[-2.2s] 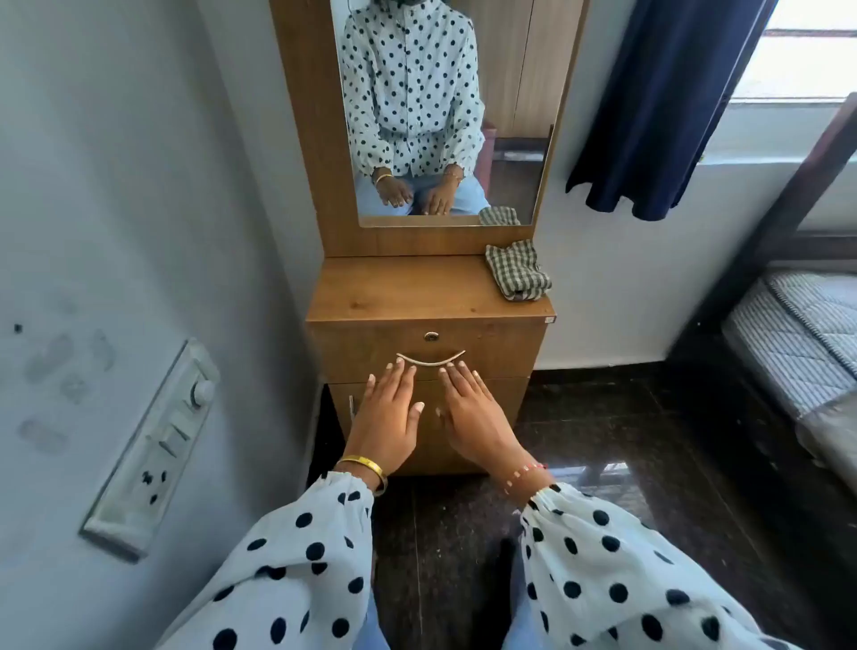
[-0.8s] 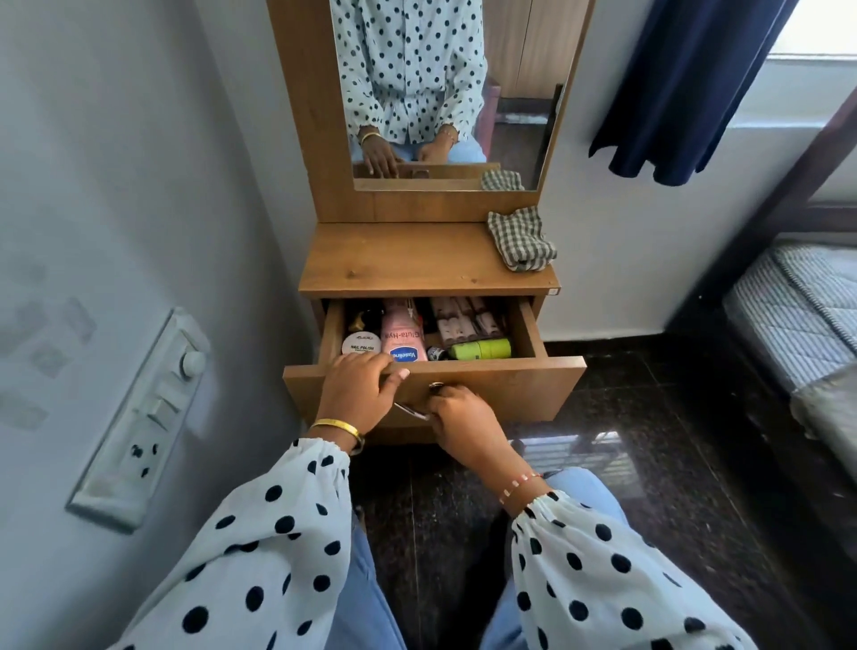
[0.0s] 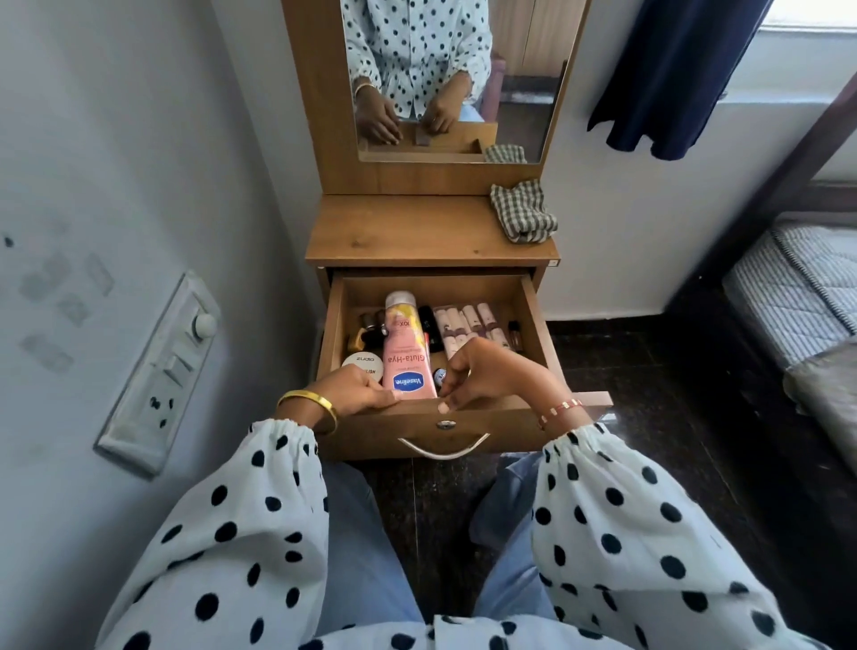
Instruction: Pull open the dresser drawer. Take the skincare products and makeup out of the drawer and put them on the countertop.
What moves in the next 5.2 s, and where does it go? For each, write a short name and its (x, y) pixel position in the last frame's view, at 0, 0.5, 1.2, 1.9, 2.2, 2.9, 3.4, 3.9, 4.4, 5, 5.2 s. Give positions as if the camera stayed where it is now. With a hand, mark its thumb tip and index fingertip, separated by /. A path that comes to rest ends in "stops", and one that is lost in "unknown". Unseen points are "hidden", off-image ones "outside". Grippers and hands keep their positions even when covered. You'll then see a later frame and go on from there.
pink Vaseline lotion tube: (406, 348) (406, 348) (402, 352) (417, 328) (393, 328) (395, 335) stops
clear box of pink lipsticks: (469, 326) (469, 326) (469, 326) (469, 326) (469, 326) (465, 333) (464, 336) (458, 335) (455, 332) (449, 322) (450, 320)
left hand: (403, 392)/(390, 407) (394, 380)/(391, 395) (389, 349)/(382, 346) (402, 345)/(396, 336) (391, 332)/(387, 333) (395, 338)/(387, 335) stops
right hand: (443, 409)/(445, 397) (431, 377)/(438, 384) (406, 363)/(422, 347) (424, 333)/(432, 327) (412, 335)/(413, 329) (464, 348)/(497, 331) (464, 345)/(497, 339) (475, 338)/(510, 324) (465, 336)/(485, 346) (462, 334)/(467, 335) (464, 333)/(467, 328)

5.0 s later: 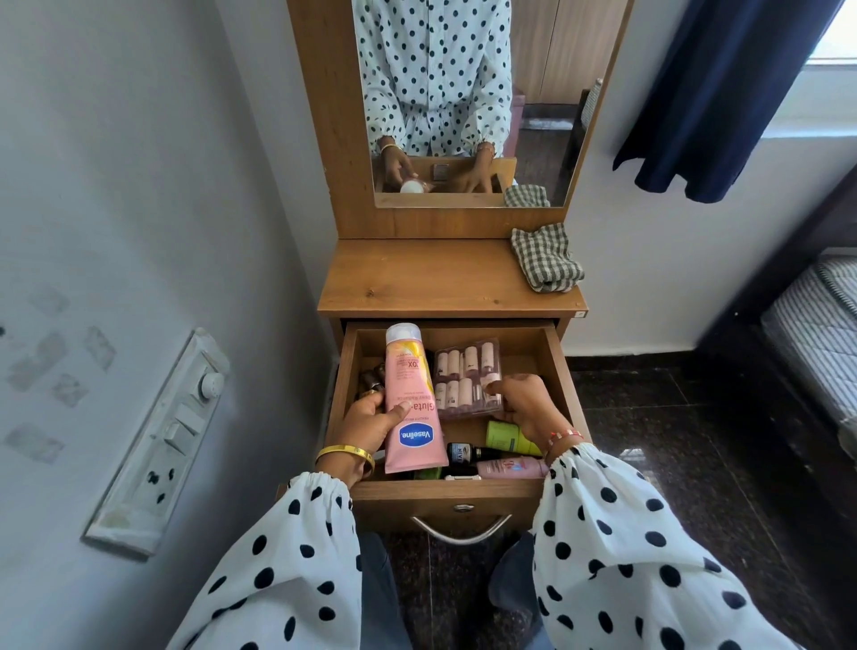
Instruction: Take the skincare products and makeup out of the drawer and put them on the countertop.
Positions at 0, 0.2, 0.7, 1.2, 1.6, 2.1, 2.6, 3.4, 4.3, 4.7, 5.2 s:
pink Vaseline lotion tube: (411, 399) (411, 400) (399, 374) (368, 303) (359, 281) (354, 270) stops
clear box of pink lipsticks: (467, 379) (469, 378) (466, 351) (436, 285) (415, 264) (403, 262) stops
yellow nail polish with black cap: hidden hidden hidden (374, 401) (374, 401) (374, 401) (374, 401) hidden (388, 390) (360, 375) (362, 379)
left hand: (408, 402)/(399, 395) (410, 403)/(400, 397) (391, 373)/(391, 367) (361, 301)/(360, 304) (349, 277)/(344, 284) (338, 271)/(330, 266) (342, 270)/(331, 257) (369, 359)/(378, 341) (384, 396)/(386, 374) (358, 378)/(355, 372) (360, 380)/(358, 375)
right hand: (482, 390)/(487, 390) (484, 390)/(487, 383) (493, 364)/(490, 356) (452, 290)/(458, 290) (435, 265)/(441, 276) (419, 268)/(438, 269) (409, 279)/(437, 247) (431, 386)/(427, 384) (399, 378)/(396, 382) (413, 392)/(408, 382) (406, 400)/(404, 378)

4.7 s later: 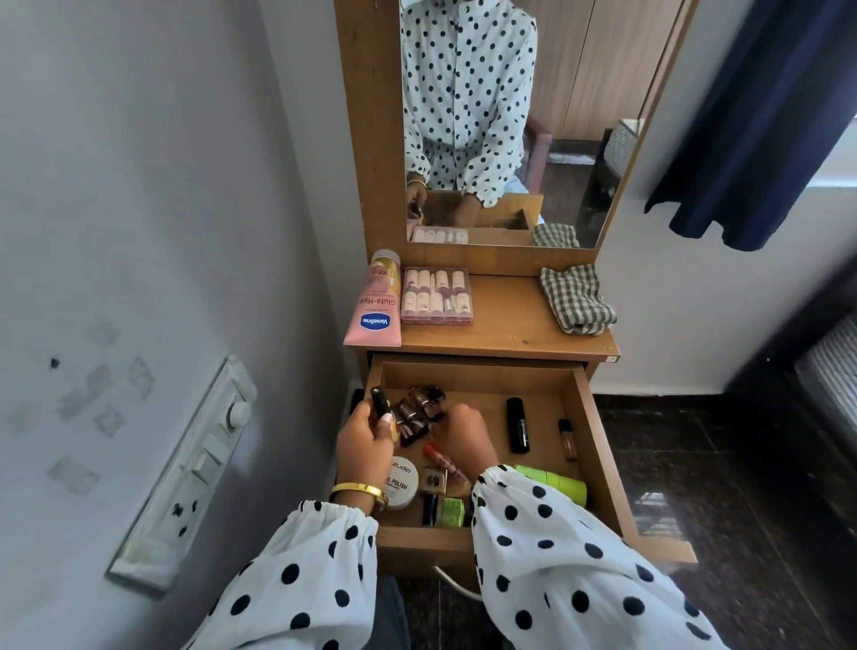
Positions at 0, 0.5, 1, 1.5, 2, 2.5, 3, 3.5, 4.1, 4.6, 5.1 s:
yellow nail polish with black cap: (384, 410) (387, 413) (390, 411) (452, 308) (483, 256) (483, 261) stops
glittery nail polish with dark cap: (414, 417) (416, 425) (420, 409) (498, 306) (503, 259) (496, 266) stops
round white nail polish remover tub: (399, 481) (399, 481) (399, 481) (399, 481) (399, 481) (399, 481) (399, 481) (399, 481) (399, 481) (394, 492) (410, 449)
left hand: (384, 414)/(380, 406) (386, 416)/(383, 410) (390, 416)/(389, 405) (454, 308)/(440, 293) (487, 259)/(483, 248) (482, 259)/(477, 248) (475, 247)/(480, 237) (432, 341)/(445, 331) (390, 423)/(405, 416) (385, 426)/(399, 418) (390, 420)/(389, 404)
right hand: (437, 429)/(431, 418) (429, 437)/(428, 413) (431, 411)/(424, 404) (497, 299)/(502, 288) (507, 258)/(505, 243) (502, 263)/(505, 248) (507, 266)/(509, 246) (479, 341)/(473, 333) (401, 479)/(420, 447) (396, 500)/(405, 463) (416, 441)/(424, 427)

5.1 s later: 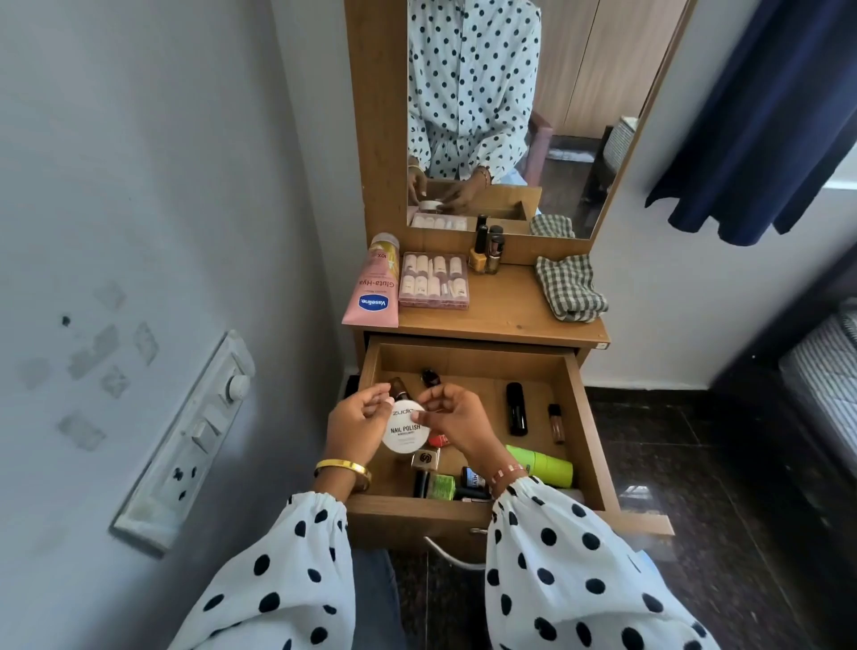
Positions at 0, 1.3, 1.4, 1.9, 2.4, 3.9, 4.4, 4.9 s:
round white nail polish remover tub: (404, 426) (371, 395) (374, 393) (454, 318) (486, 280) (498, 287) stops
brown nail polish with dark cap: (399, 389) (418, 397) (422, 388) (499, 299) (516, 264) stops
left hand: (386, 398)/(385, 383) (359, 391)/(354, 389) (365, 392)/(359, 388) (449, 322)/(439, 300) (488, 274)/(476, 257) (413, 281)/(407, 253) (402, 291)/(389, 258) (401, 291)/(401, 264)
right hand: (410, 419)/(419, 405) (412, 400)/(415, 388) (417, 392)/(418, 378) (488, 301)/(497, 291) (515, 268)/(514, 256) (440, 299)/(438, 281) (444, 303)/(440, 283) (449, 314)/(439, 294)

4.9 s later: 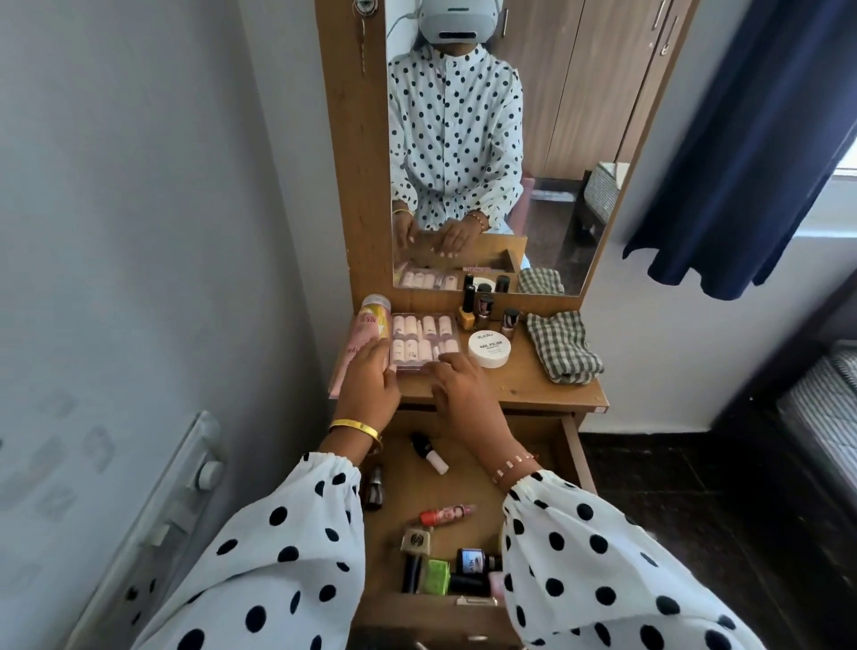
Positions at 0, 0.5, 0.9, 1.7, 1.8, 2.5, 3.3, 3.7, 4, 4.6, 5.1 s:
mauve nail polish with dark cap: (372, 488) (372, 488) (387, 499) (396, 484) (397, 479) (386, 479) (398, 452) (428, 364) (430, 329) (436, 324) (437, 324)
dark nail polish with pale pink cap: (430, 453) (430, 453) (430, 453) (430, 453) (429, 453) (424, 456) (435, 440) (473, 349) (474, 314) (466, 323) (467, 320)
left hand: (388, 362)/(387, 332) (357, 470)/(371, 455) (352, 476)/(367, 460) (397, 490)/(397, 463) (396, 487)/(394, 458) (397, 490)/(383, 456) (409, 470)/(397, 426) (434, 376)/(421, 340) (432, 340)/(429, 307) (431, 332)/(439, 303) (433, 330)/(426, 292)
right hand: (439, 383)/(428, 362) (399, 504)/(387, 482) (397, 506)/(386, 491) (406, 467)/(403, 470) (412, 453)/(406, 467) (443, 462)/(443, 462) (439, 426)/(440, 426) (480, 334)/(479, 326) (485, 302)/(480, 295) (476, 312)/(463, 308) (488, 307)/(475, 290)

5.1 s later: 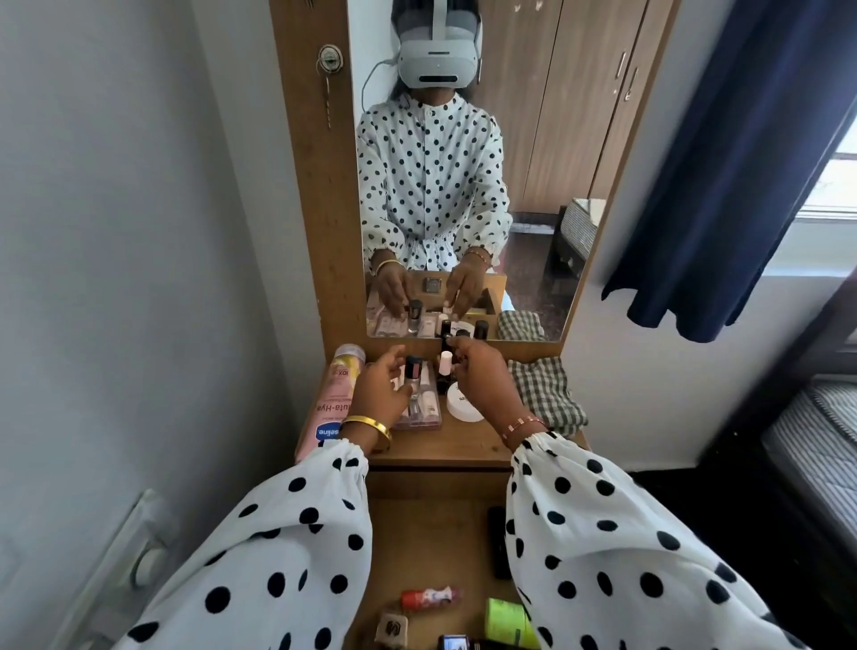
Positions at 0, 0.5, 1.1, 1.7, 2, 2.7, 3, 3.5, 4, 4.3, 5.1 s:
pink lip balm with red cap: (430, 598) (430, 598) (422, 593) (430, 565) (430, 556) (424, 539) (433, 551) (437, 544) (434, 555) (458, 487) (502, 385)
square glass bottle with black cap: (391, 631) (391, 631) (391, 631) (398, 618) (395, 613) (368, 576) (373, 571) (390, 581) (385, 573) (407, 506) (456, 412)
left hand: (408, 385)/(400, 343) (400, 441)/(407, 423) (398, 591)/(397, 562) (406, 636)/(389, 599) (402, 623)/(385, 595) (365, 562)/(383, 572) (383, 602)/(380, 573) (390, 576)/(382, 570) (395, 562)/(390, 556) (416, 499)/(403, 490) (472, 406)/(458, 389)
right hand: (465, 359)/(451, 340) (455, 449)/(447, 434) (441, 601)/(431, 585) (451, 582)/(442, 570) (453, 583)/(441, 563) (432, 568)/(433, 549) (441, 564)/(440, 542) (448, 550)/(458, 529) (443, 553)/(447, 528) (471, 483)/(477, 465) (517, 373)/(506, 362)

